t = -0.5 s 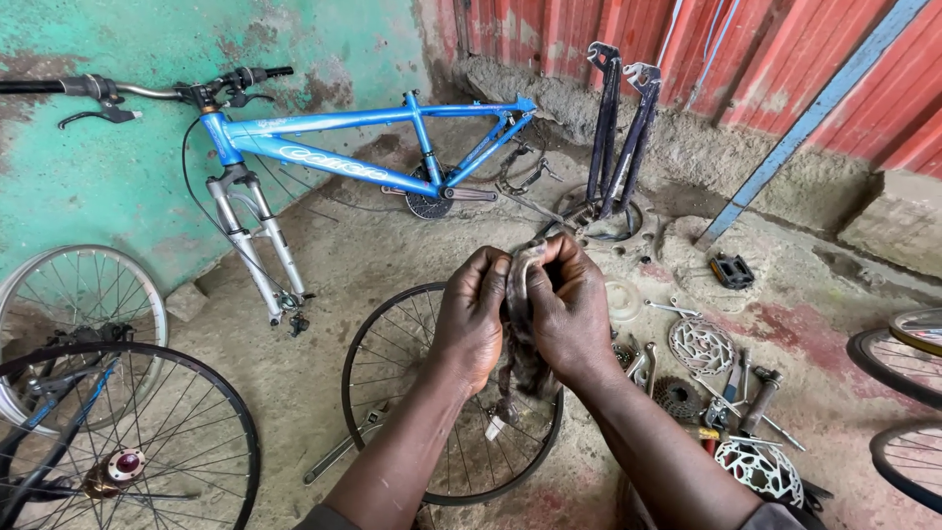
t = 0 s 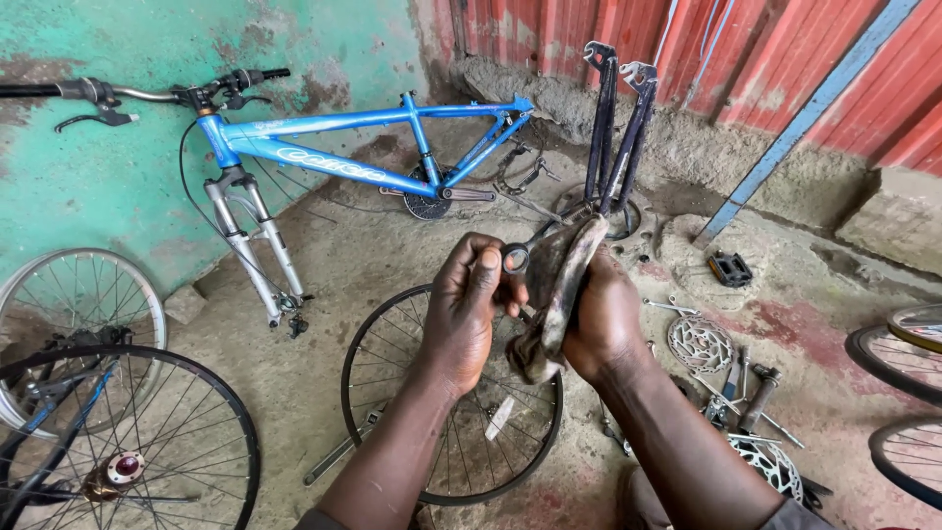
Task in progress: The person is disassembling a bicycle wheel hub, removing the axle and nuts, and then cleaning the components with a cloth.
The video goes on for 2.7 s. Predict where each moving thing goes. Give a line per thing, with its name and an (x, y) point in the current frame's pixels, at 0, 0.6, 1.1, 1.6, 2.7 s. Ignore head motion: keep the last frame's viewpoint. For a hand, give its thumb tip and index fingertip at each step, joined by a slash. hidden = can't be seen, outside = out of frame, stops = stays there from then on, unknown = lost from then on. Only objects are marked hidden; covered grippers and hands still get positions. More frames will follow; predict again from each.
dirty grey cloth rag: (559, 299) (510, 315) (519, 326) stops
small metal hub nut: (515, 258) hidden hidden (502, 277) (505, 266)
left hand: (491, 250)/(505, 267) (487, 255)/(492, 260) (496, 275)/(506, 257) (494, 277)/(498, 260) (481, 259)/(490, 267)
right hand: (581, 236)/(549, 251) (495, 284)/(511, 293) (499, 268)/(506, 294) (541, 243)/(522, 279) (530, 250)/(531, 263)

